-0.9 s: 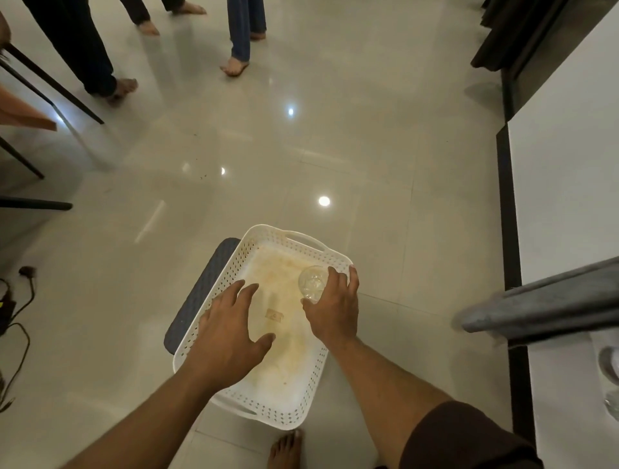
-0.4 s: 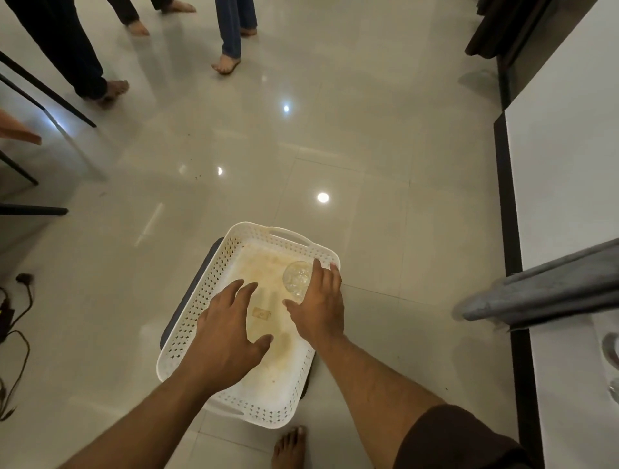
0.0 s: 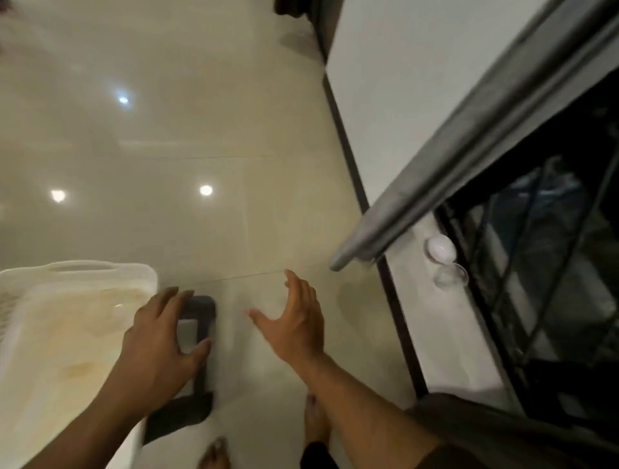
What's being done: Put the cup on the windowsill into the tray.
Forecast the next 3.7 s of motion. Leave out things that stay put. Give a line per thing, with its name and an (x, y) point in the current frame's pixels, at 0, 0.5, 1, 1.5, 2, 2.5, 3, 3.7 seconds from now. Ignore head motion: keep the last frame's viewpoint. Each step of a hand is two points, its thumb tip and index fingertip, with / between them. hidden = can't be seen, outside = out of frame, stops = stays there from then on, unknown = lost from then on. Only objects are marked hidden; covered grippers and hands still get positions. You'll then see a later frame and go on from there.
clear glass cup: (450, 278) (450, 278) (445, 275) (437, 281) (272, 283) (33, 315) (67, 310) (70, 317)
left hand: (211, 349)/(190, 298) (423, 303)/(409, 269) (433, 305)/(427, 275) (428, 308)/(416, 271) (243, 362)/(211, 307) outside (4, 435)/outside (311, 313)/(287, 265)
right hand: (246, 307)/(287, 270) (441, 288)/(469, 288) (439, 271)/(467, 279) (431, 279)/(458, 278) (250, 311)/(285, 275) outside/(23, 303) (32, 347)/(66, 294) (321, 278)/(348, 255)

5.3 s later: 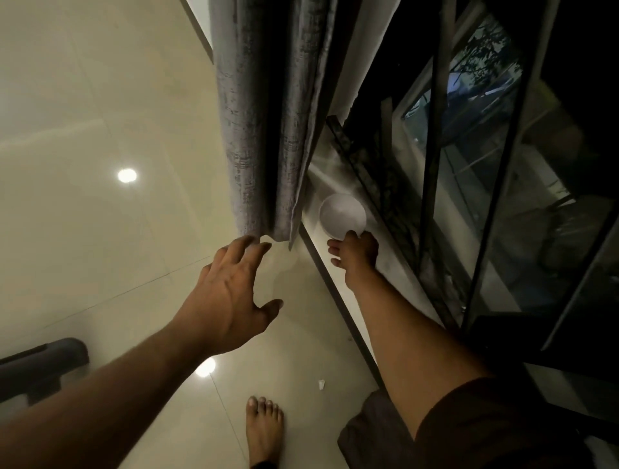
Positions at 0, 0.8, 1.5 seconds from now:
small pale pink cup: (342, 216) outside outside
right hand: (349, 241)/(349, 237) outside outside

